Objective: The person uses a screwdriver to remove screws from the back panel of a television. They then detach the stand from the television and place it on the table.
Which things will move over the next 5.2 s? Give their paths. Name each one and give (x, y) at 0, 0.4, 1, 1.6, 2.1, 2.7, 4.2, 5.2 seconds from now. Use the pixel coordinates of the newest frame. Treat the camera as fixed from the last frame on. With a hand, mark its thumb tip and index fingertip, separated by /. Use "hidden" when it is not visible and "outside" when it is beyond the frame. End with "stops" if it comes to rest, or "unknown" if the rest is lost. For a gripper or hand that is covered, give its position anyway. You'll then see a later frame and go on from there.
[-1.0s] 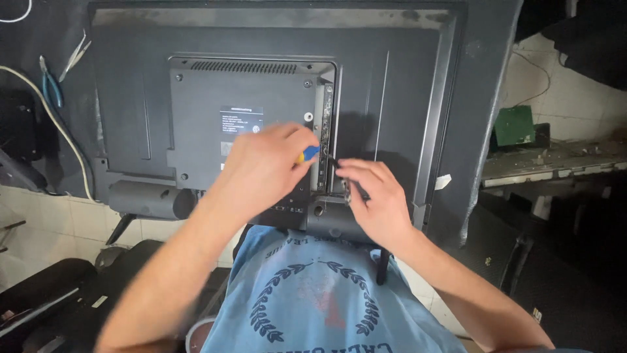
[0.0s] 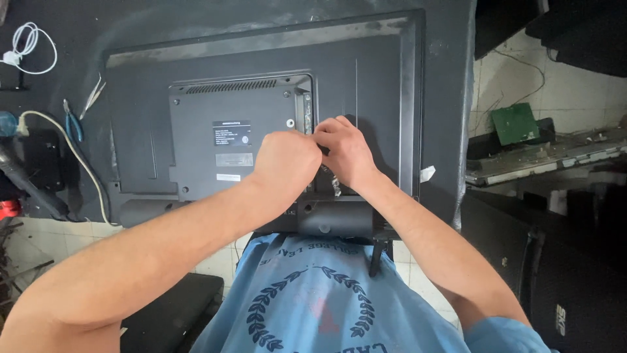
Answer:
blue and yellow screwdriver: hidden hidden hidden hidden hidden hidden (274, 154) (286, 148)
left hand: (294, 151)/(291, 162) (296, 144)/(294, 150) (298, 152)/(294, 156) (295, 147)/(288, 147) (300, 151)/(296, 155) (300, 144)/(293, 142) (275, 157)/(262, 157) (283, 154)/(274, 151)
right hand: (316, 150)/(318, 150) (312, 151)/(321, 152) (308, 153)/(319, 149) (312, 155)/(321, 148) (312, 154)/(318, 140) (311, 153)/(317, 141) (308, 156)/(311, 147) (309, 156)/(310, 135)

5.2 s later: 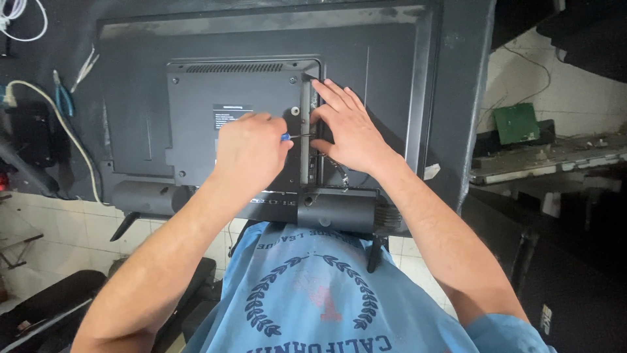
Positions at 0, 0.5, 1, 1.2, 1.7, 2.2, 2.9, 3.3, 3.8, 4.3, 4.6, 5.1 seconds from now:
blue and yellow screwdriver: (290, 137) (286, 159) (295, 160) (300, 157) (295, 162) (295, 161) (294, 161) (296, 156) (294, 157) (292, 159) (291, 161) (297, 149)
left hand: (287, 144)/(278, 140) (290, 164)/(279, 161) (299, 164)/(287, 172) (303, 162)/(294, 169) (298, 166)/(288, 174) (297, 166)/(287, 176) (296, 165)/(287, 175) (300, 158)/(289, 171) (298, 158)/(285, 172) (297, 161)/(283, 175) (296, 163)/(282, 176) (296, 156)/(281, 164)

